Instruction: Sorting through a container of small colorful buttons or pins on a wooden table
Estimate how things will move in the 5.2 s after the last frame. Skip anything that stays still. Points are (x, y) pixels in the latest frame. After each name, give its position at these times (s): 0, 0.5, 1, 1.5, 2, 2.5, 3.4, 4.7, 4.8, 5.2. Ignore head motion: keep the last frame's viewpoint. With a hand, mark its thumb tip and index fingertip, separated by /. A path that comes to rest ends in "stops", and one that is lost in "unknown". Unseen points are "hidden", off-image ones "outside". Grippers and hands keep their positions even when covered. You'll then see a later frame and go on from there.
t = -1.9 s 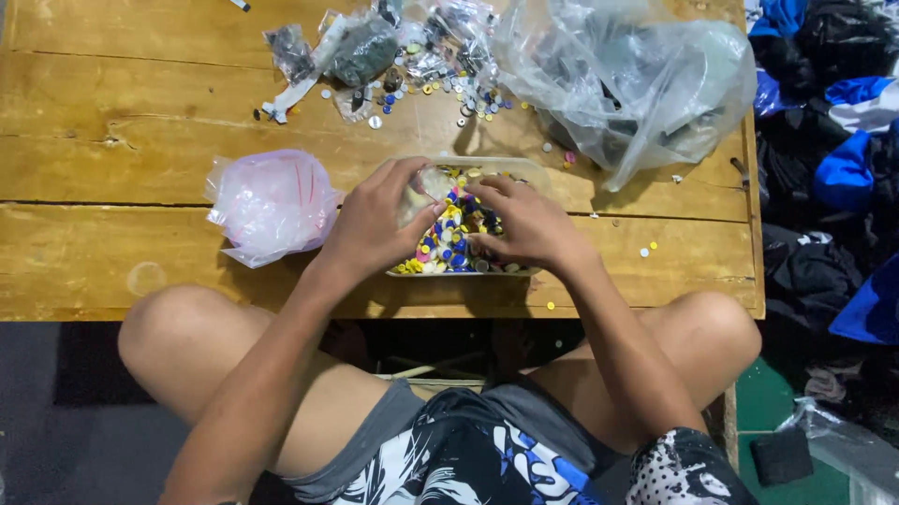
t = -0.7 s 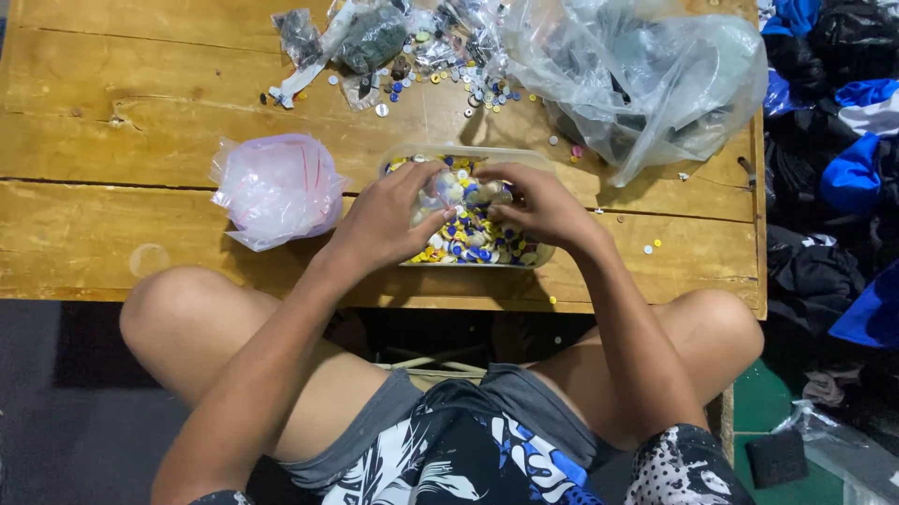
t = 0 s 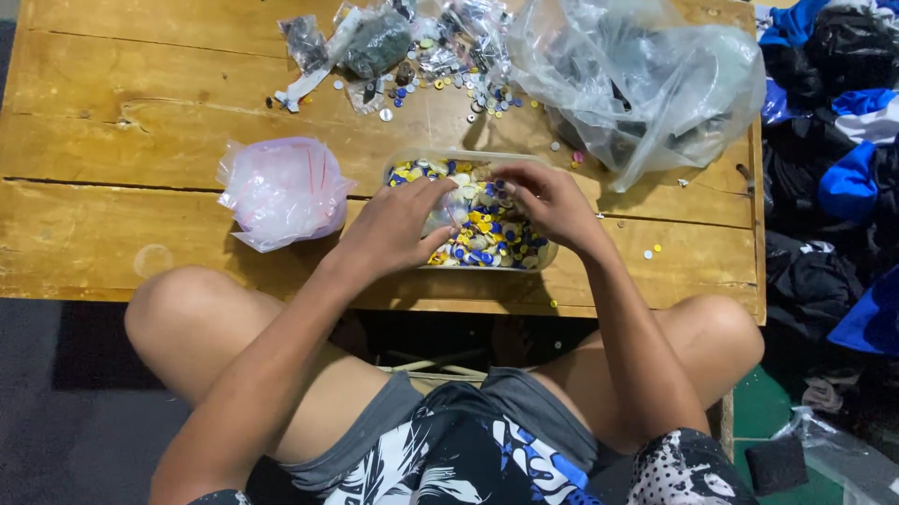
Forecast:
small clear bag of pale buttons: (447, 213) (453, 218) (461, 215) (451, 200) (451, 199) (465, 221) (484, 230) (483, 237) (484, 233) (477, 224)
left hand: (450, 230)/(457, 183) (457, 237)/(463, 192) (469, 234)/(465, 190) (468, 220)/(466, 184) (458, 217)/(453, 183) (472, 243)/(477, 198) (474, 247)/(490, 225) (484, 261)/(493, 242) (482, 265)/(492, 251) (475, 241)/(480, 245)
right hand: (503, 185)/(492, 169) (503, 191)/(485, 177) (480, 204)/(458, 174) (514, 211)/(503, 195) (504, 191)/(499, 168) (503, 211)/(489, 190) (512, 221)/(514, 204) (513, 229)/(508, 226) (511, 228)/(506, 225) (506, 223)/(506, 220)

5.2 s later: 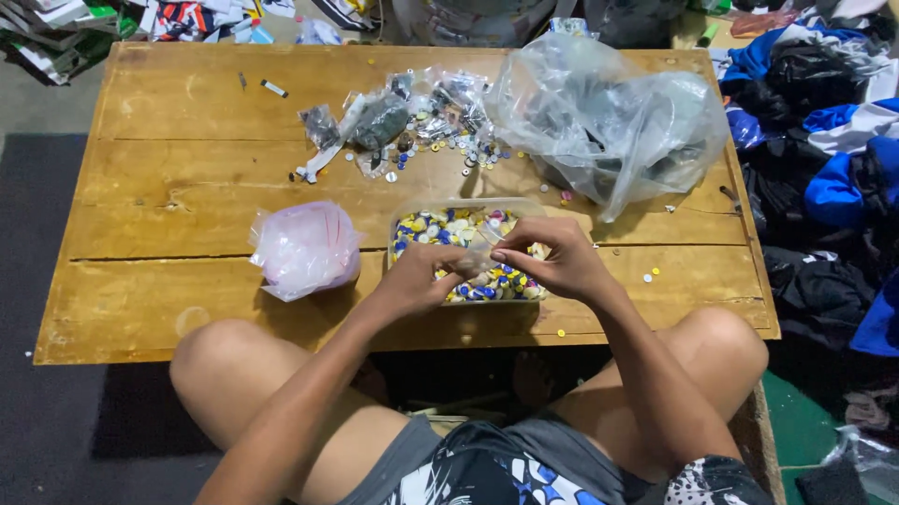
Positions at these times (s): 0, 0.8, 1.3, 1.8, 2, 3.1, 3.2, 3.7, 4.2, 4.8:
small clear bag of pale buttons: (471, 257) (459, 261) (466, 259) (440, 243) (441, 239) (431, 249) (426, 252) (441, 249) (456, 257) (461, 270)
left hand: (472, 273)/(477, 276) (489, 297)/(485, 221) (478, 282)/(482, 240) (472, 247)/(465, 231) (466, 237)/(463, 218) (457, 255)/(447, 230) (451, 261)/(441, 231) (453, 259)/(444, 228) (464, 271)/(457, 237) (473, 280)/(468, 249)
right hand: (495, 252)/(494, 249) (477, 271)/(476, 273) (489, 258)/(483, 253) (476, 260)/(475, 243) (486, 245)/(477, 228) (473, 249)/(467, 235) (475, 243)/(472, 231) (490, 234)/(489, 223) (492, 245)/(485, 233) (474, 264)/(465, 251)

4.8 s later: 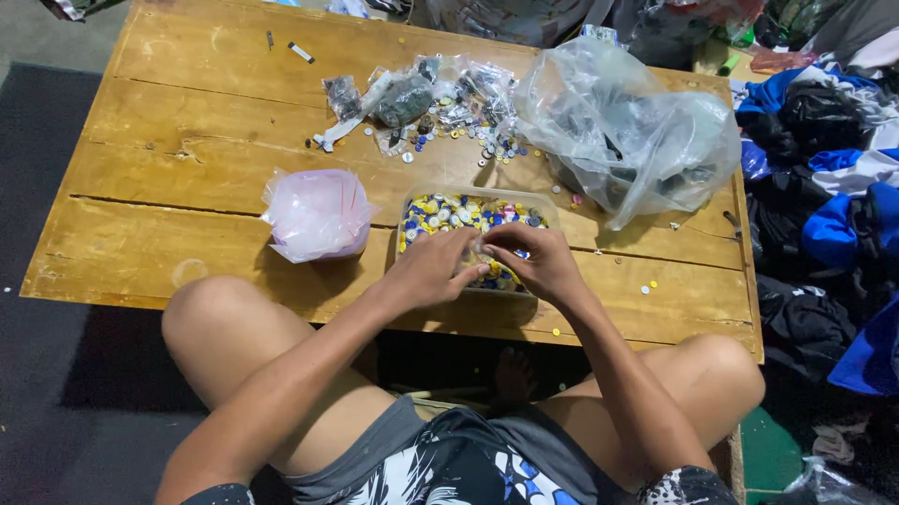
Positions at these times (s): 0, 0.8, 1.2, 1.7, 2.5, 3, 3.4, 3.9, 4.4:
right hand: (487, 250)/(481, 235) (496, 249)/(491, 226) (508, 243)/(492, 227) (509, 230)/(499, 207) (498, 244)/(493, 229) (499, 239)/(493, 221) (500, 229)/(499, 217) (490, 245)/(492, 228) (494, 246)/(487, 234)

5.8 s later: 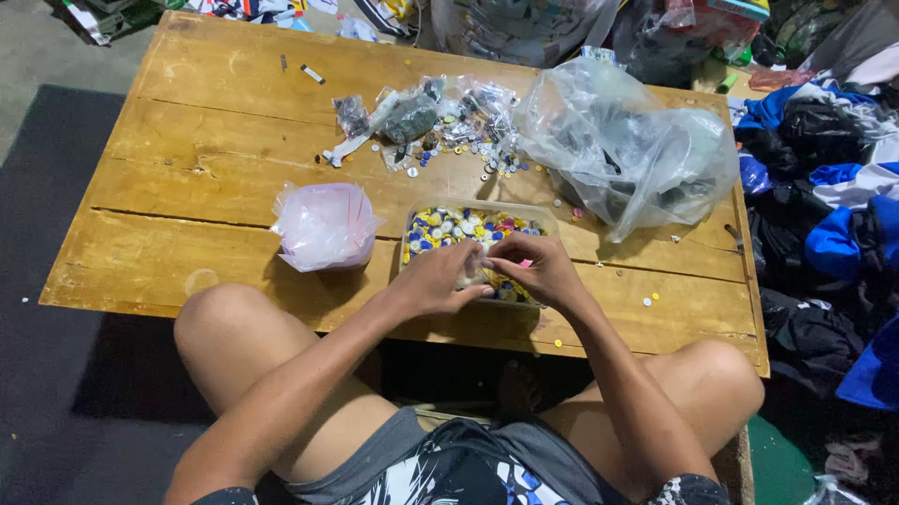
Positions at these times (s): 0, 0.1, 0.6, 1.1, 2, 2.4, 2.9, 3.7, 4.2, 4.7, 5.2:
small clear bag of pale buttons: (472, 267) (471, 267) (475, 262) (478, 257) (470, 260) (470, 253) (454, 243) (456, 242) (462, 244) (462, 252) (452, 236)
left hand: (485, 284)/(481, 252) (485, 289)/(481, 253) (486, 283)/(496, 232) (480, 290)/(487, 263) (471, 277)/(481, 254) (468, 268)/(476, 255) (477, 252)/(473, 244) (477, 250)/(471, 241) (476, 240)/(473, 241) (483, 265)/(466, 252) (478, 244)/(469, 227)
right hand: (489, 261)/(488, 253) (490, 260)/(488, 251) (497, 251)/(494, 227) (521, 223)/(519, 198) (499, 246)/(489, 225) (502, 241)/(497, 218) (518, 233)/(507, 212) (498, 256)/(495, 242) (500, 235)/(492, 226) (481, 245)/(479, 237) (488, 244)/(490, 228)

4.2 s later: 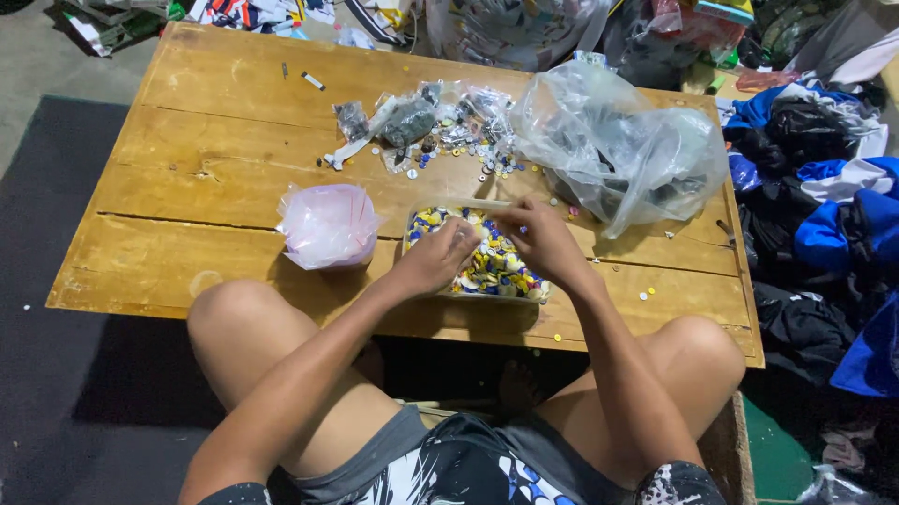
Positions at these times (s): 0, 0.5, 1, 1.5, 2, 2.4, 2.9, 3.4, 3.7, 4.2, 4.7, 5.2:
small clear bag of pale buttons: (464, 240) (464, 247) (453, 232) (457, 231) (450, 226) (451, 222) (452, 223) (454, 225) (453, 227) (455, 233) (471, 246) (454, 228)
left hand: (478, 235)/(474, 237) (485, 259)/(468, 247) (479, 239)/(469, 223) (479, 244)/(464, 228) (475, 227)/(464, 220) (471, 221)/(467, 218) (472, 226)/(467, 221) (472, 227)/(467, 223) (473, 227)/(467, 223) (461, 227)/(469, 225) (482, 258)/(479, 245) (474, 235)/(474, 222)
right hand: (500, 231)/(492, 223) (482, 240)/(480, 233) (488, 241)/(489, 226) (481, 262)/(481, 243) (497, 239)/(481, 222) (518, 233)/(492, 213) (495, 235)/(491, 214) (513, 233)/(494, 214) (517, 232)/(502, 213) (514, 241)/(508, 233) (494, 236)/(490, 225) (496, 252)/(487, 225)

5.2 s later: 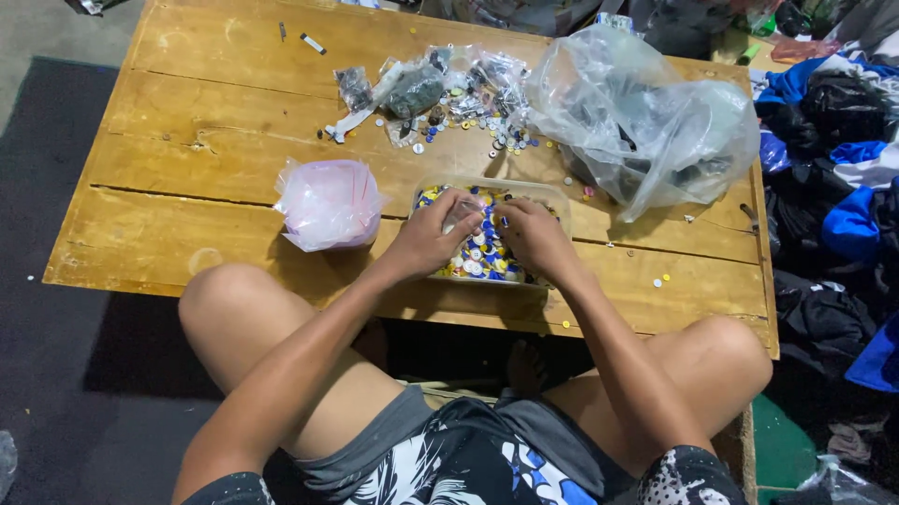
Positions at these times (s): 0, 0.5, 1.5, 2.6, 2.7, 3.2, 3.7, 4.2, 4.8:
small clear bag of pale buttons: (462, 213) (464, 213) (475, 242) (484, 237) (485, 235) (487, 242) (487, 244) (495, 245) (490, 268)
left hand: (483, 222)/(483, 206) (485, 220)/(481, 211) (486, 258)/(482, 233) (489, 264)/(496, 235) (490, 261)/(492, 239) (472, 262)/(475, 251) (474, 269)/(463, 262) (492, 261)/(498, 252) (487, 282)/(485, 276)
right hand: (506, 237)/(497, 207) (515, 219)/(510, 205) (494, 226)/(487, 228) (511, 229)/(506, 219) (510, 228)/(505, 220) (518, 234)/(514, 226) (511, 256)/(497, 244) (521, 241)/(514, 237) (516, 268)/(509, 263)

